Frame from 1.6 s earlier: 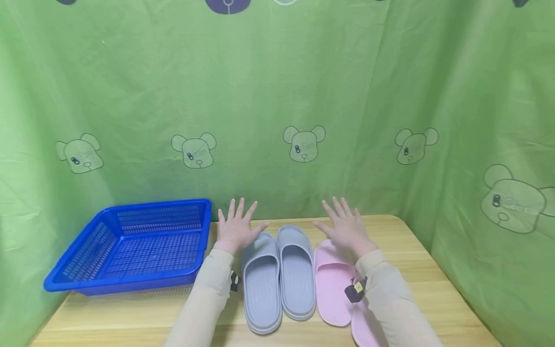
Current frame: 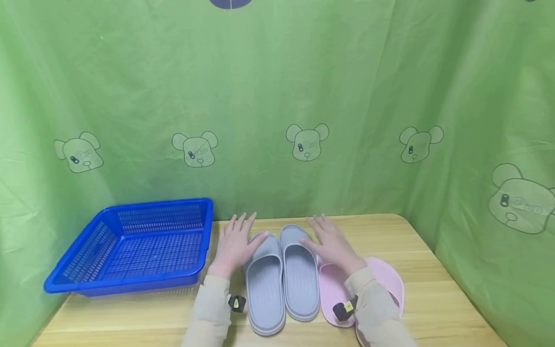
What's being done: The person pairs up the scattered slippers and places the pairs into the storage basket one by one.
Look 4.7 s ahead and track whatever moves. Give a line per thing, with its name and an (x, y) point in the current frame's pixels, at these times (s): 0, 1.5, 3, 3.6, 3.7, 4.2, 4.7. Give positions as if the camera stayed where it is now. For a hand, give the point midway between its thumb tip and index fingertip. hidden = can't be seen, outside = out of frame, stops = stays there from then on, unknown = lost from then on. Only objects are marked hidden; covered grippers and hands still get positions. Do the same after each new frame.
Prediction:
left hand: (275, 221) (285, 240) (282, 249) (279, 247) (279, 246) (276, 242) (275, 238)
right hand: (317, 227) (304, 236) (304, 236) (304, 234) (304, 234) (306, 232) (310, 227)

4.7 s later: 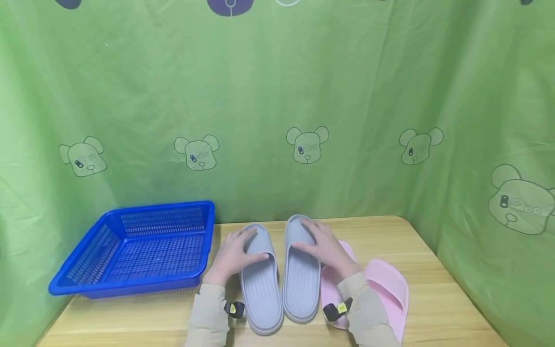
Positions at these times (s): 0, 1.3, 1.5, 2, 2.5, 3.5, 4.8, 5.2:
gray slipper: (260, 279) (259, 266) (259, 265) (262, 260) (267, 258) (270, 252) (263, 249) (263, 249)
gray slipper: (303, 268) (315, 250) (317, 246) (322, 239) (325, 234) (322, 230) (313, 233) (313, 234)
left hand: (276, 240) (268, 230) (268, 229) (268, 227) (267, 226) (265, 229) stops
right hand: (310, 229) (331, 213) (336, 211) (346, 206) (352, 202) (352, 202) (347, 205) (345, 207)

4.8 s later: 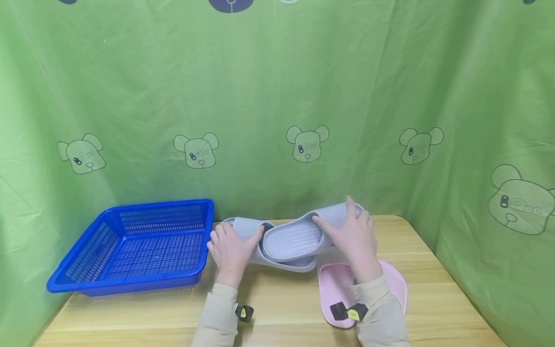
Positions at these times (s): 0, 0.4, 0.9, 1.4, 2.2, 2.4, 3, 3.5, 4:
right hand: (347, 204) (345, 206) (343, 210) (340, 213) (341, 225) (339, 226) (336, 229) (334, 229) (330, 231)

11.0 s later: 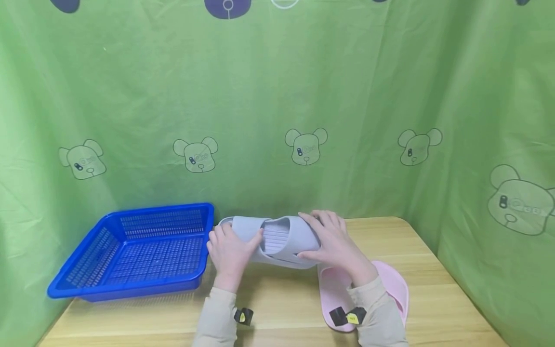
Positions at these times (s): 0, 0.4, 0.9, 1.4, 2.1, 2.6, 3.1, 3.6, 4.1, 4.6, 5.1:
gray slipper: (258, 243) (258, 242) (260, 241) (256, 234) (245, 222) (233, 213) (220, 207) (211, 202) (204, 201) (196, 199) (191, 200)
gray slipper: (287, 238) (286, 237) (287, 236) (284, 228) (272, 217) (260, 208) (248, 198) (238, 195) (231, 193) (224, 191) (219, 191)
left hand: (260, 227) (260, 226) (261, 224) (256, 217) (245, 207) (233, 198) (221, 191) (211, 187) (204, 187) (196, 184) (191, 185)
right hand: (312, 233) (311, 231) (316, 222) (330, 213) (324, 214) (309, 220) (291, 231) (273, 245) (263, 255) (251, 269) (244, 279)

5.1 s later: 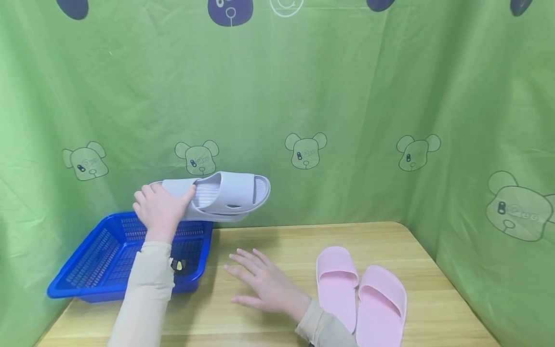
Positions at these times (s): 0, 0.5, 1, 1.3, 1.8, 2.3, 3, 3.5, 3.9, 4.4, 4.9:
gray slipper: (191, 201) (183, 202) (177, 203) (172, 204) (168, 205) (165, 207) (158, 208) (152, 211) (149, 215) (143, 219) (139, 224)
gray slipper: (219, 194) (209, 194) (204, 194) (199, 196) (195, 197) (192, 199) (185, 201) (180, 203) (176, 208) (169, 211) (164, 215)
left hand: (192, 187) (183, 189) (175, 190) (171, 191) (167, 193) (164, 194) (157, 195) (152, 197) (149, 201) (143, 207) (139, 211)
right hand: (243, 281) (233, 289) (225, 291) (220, 292) (213, 293) unknown

